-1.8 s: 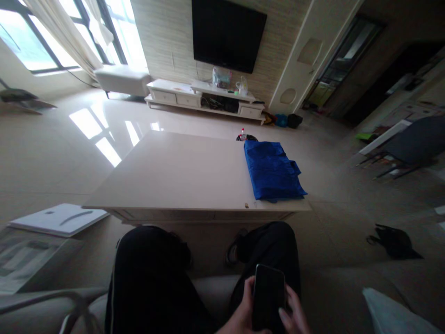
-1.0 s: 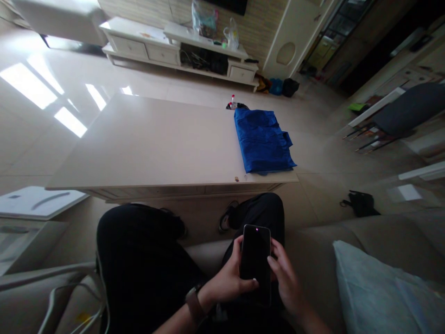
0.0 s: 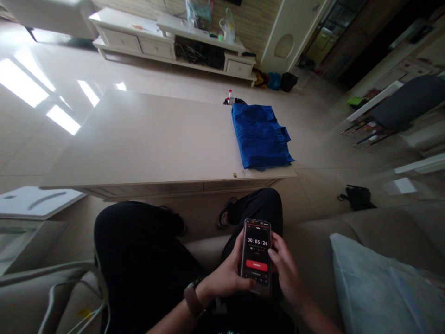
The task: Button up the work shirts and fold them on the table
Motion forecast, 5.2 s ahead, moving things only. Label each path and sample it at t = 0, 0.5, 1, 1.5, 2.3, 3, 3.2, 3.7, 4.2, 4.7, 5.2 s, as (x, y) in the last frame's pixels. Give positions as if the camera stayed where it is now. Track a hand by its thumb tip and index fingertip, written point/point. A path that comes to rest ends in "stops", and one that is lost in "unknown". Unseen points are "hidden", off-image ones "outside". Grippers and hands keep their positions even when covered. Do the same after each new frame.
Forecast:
left hand: (259, 291)/(248, 227) (256, 278)/(247, 229) (249, 288)/(247, 229) (249, 272)/(248, 228) (249, 266)/(248, 229) (249, 266)/(247, 229) (251, 265)/(248, 228) (249, 266)/(247, 227) (251, 267)/(247, 227) (254, 263)/(244, 224) (253, 264)/(245, 225)
right hand: (269, 247)/(266, 233) (270, 248)/(266, 233) (271, 248)/(268, 233) (266, 252)/(267, 232) (265, 251)/(268, 233) stops

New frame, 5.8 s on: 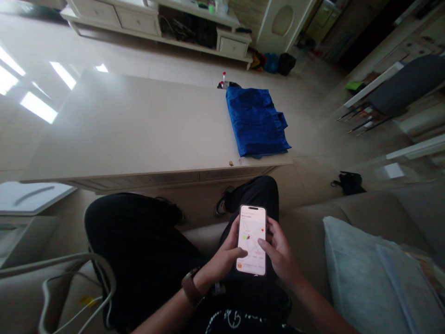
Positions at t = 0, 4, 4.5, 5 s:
blue work shirt with yellow reflective stripe: hidden (178, 133) (209, 150) (167, 135)
left hand: (245, 256)/(243, 213) outside unknown
right hand: (258, 238)/(262, 219) (250, 69)/(263, 66) (332, 93)/(299, 94) (234, 104)/(234, 108)

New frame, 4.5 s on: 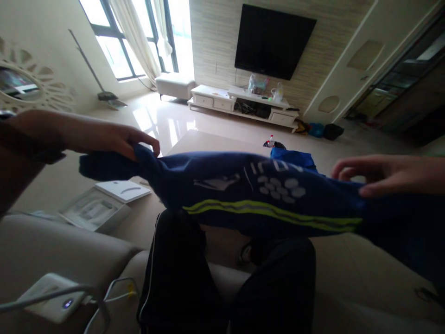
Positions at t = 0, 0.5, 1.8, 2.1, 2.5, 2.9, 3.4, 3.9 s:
blue work shirt with yellow reflective stripe: (257, 197) (223, 174) (231, 189) (229, 186) (230, 185) (231, 186) (231, 183) (231, 182)
right hand: (357, 185)/(334, 176) (279, 163)/(278, 165) (259, 218)/(257, 220) (243, 193)/(243, 185) (252, 154)/(254, 157) (256, 167)/(262, 163) (246, 180)/(246, 176) (239, 200)/(238, 200)

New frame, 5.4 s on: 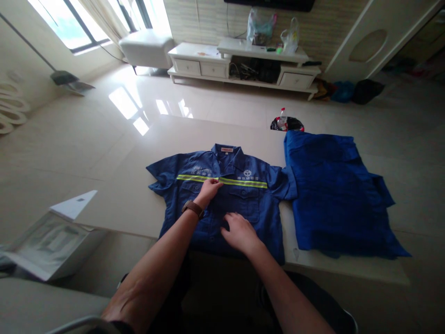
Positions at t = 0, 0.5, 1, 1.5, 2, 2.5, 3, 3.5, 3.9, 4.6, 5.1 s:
left hand: (222, 184)/(221, 185) (221, 184)/(219, 187) (220, 187)/(219, 187) (222, 191)/(220, 192) (221, 191)/(219, 193) (222, 192)/(218, 196) (220, 189)/(219, 190) stops

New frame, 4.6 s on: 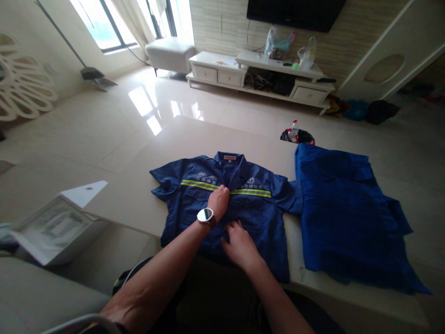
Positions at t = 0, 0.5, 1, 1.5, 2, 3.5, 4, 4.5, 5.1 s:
left hand: (224, 193)/(226, 196) (225, 194)/(226, 194) (219, 190)/(219, 189) (220, 190)/(221, 192) stops

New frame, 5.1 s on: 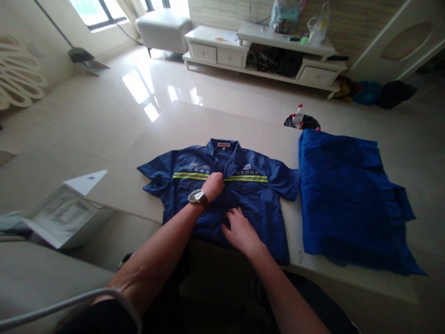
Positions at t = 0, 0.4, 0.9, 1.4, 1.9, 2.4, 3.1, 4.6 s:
blue work shirt with yellow reflective stripe: (223, 197) (222, 195) (223, 195) (223, 196) (224, 192) (225, 191) (222, 185) (223, 185)
left hand: (220, 184)/(221, 182) (220, 178)/(220, 177) (223, 170)/(223, 165) (212, 213)/(216, 196) (213, 205)/(220, 180) (217, 217)/(216, 214) (212, 192)/(211, 192) (210, 200)/(210, 199)
right hand: (224, 225)/(225, 220) (225, 225)/(225, 218) (225, 224)/(226, 219) (226, 221)/(218, 207) (233, 211)/(233, 208) (238, 209)/(237, 194) (229, 220)/(226, 207) (230, 218)/(228, 204)

